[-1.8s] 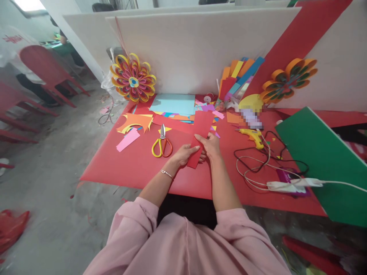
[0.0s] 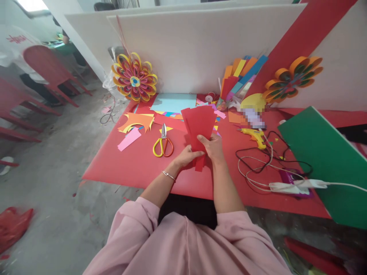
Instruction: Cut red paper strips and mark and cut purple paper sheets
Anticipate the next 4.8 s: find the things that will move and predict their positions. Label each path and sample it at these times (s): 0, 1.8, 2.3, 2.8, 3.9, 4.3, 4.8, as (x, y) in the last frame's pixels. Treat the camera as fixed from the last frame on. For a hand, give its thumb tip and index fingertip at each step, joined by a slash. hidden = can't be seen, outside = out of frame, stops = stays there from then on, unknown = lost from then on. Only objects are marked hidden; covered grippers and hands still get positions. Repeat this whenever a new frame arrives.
bunch of long red paper strips: (199, 136) (189, 130) (191, 129) (190, 129) (126, 150) (121, 157) (121, 153)
right hand: (197, 135)/(198, 136) (185, 143)/(187, 131) (186, 143)/(188, 136) (186, 143)/(187, 137) (146, 146)/(138, 138) (143, 147)/(137, 143) (141, 147)/(136, 144)

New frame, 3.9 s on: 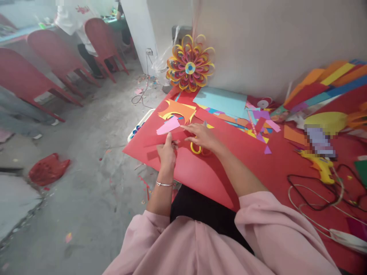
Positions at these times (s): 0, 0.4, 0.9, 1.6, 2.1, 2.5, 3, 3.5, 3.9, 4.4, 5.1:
bunch of long red paper strips: (170, 138) (161, 143) (160, 139) (164, 137) (167, 133) (162, 135) stops
short red paper strip: hidden hidden hidden hidden hidden hidden (310, 95) (303, 94) (311, 94) (274, 109) (240, 116)
left hand: (171, 132)/(173, 139) (160, 133)/(162, 140) (166, 131)/(163, 130) (164, 131)/(166, 129) (164, 129)/(167, 127) (166, 115)/(165, 112) (249, 114)/(250, 114) (259, 111)/(258, 115) (262, 111)/(259, 116) unknown
right hand: (186, 138)/(180, 129) (179, 138)/(174, 132) (177, 137)/(172, 133) (177, 135)/(176, 132) (176, 134)/(175, 132) (179, 128)/(178, 125) (285, 106)/(285, 104) (296, 98)/(305, 96) (319, 87)/(313, 92) (277, 100)/(276, 104) (237, 120)/(231, 123)

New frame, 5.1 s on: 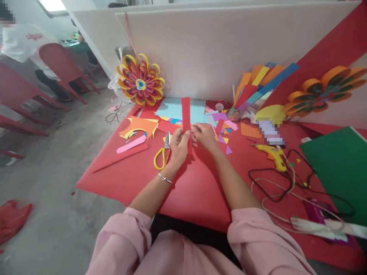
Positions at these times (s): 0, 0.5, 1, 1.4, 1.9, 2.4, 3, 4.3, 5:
short red paper strip: (187, 126) (162, 133) (174, 136) (179, 138) (175, 137) (172, 136) (173, 133) (164, 135) (169, 135)
scissors with yellow and red handles: (165, 150) (167, 163) (176, 166) (179, 166) (180, 163) stops
wide red paper sheet: (194, 136) (194, 136) (194, 136) (194, 136) (193, 139) (193, 137) (191, 140) (184, 144) (185, 145)
left hand: (189, 129)/(187, 135) (167, 132)/(166, 136) (178, 137)/(177, 140) (184, 140)/(181, 144) (181, 137)/(178, 141) (177, 138)/(174, 138) (178, 136)/(176, 137) (170, 136)/(168, 139) (174, 135)/(175, 137)
right hand: (191, 129)/(189, 131) (167, 165)/(165, 163) (182, 171)/(176, 169) (186, 164)/(181, 162) (198, 144)/(201, 134) (206, 138)/(205, 138) (197, 140)/(196, 135) (197, 149)/(192, 146) (191, 132)/(190, 132)

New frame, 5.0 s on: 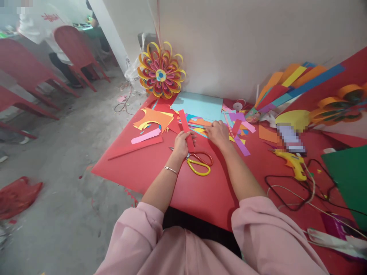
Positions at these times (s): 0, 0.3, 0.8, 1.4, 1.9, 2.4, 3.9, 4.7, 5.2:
left hand: (191, 132)/(191, 134) (191, 133)/(191, 134) (191, 133)/(191, 134) (192, 133)/(191, 134) (192, 135)/(190, 134) (193, 125)/(194, 125) stops
right hand: (206, 130)/(205, 130) (205, 130)/(205, 131) (207, 131)/(206, 131) (209, 131)/(209, 124) (208, 129)/(210, 124) (210, 126)/(210, 124) (209, 132)/(207, 131) (211, 132)/(208, 127) (211, 131)/(209, 125)

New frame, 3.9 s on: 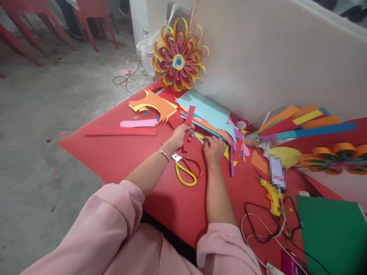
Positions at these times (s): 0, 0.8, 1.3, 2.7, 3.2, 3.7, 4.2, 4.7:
right hand: (207, 140)/(204, 138) (208, 141)/(207, 134) (209, 139)/(209, 132) (212, 142)/(212, 134) (212, 143)/(212, 134) (213, 143)/(215, 135) (215, 141)/(212, 137) (224, 144)/(222, 140)

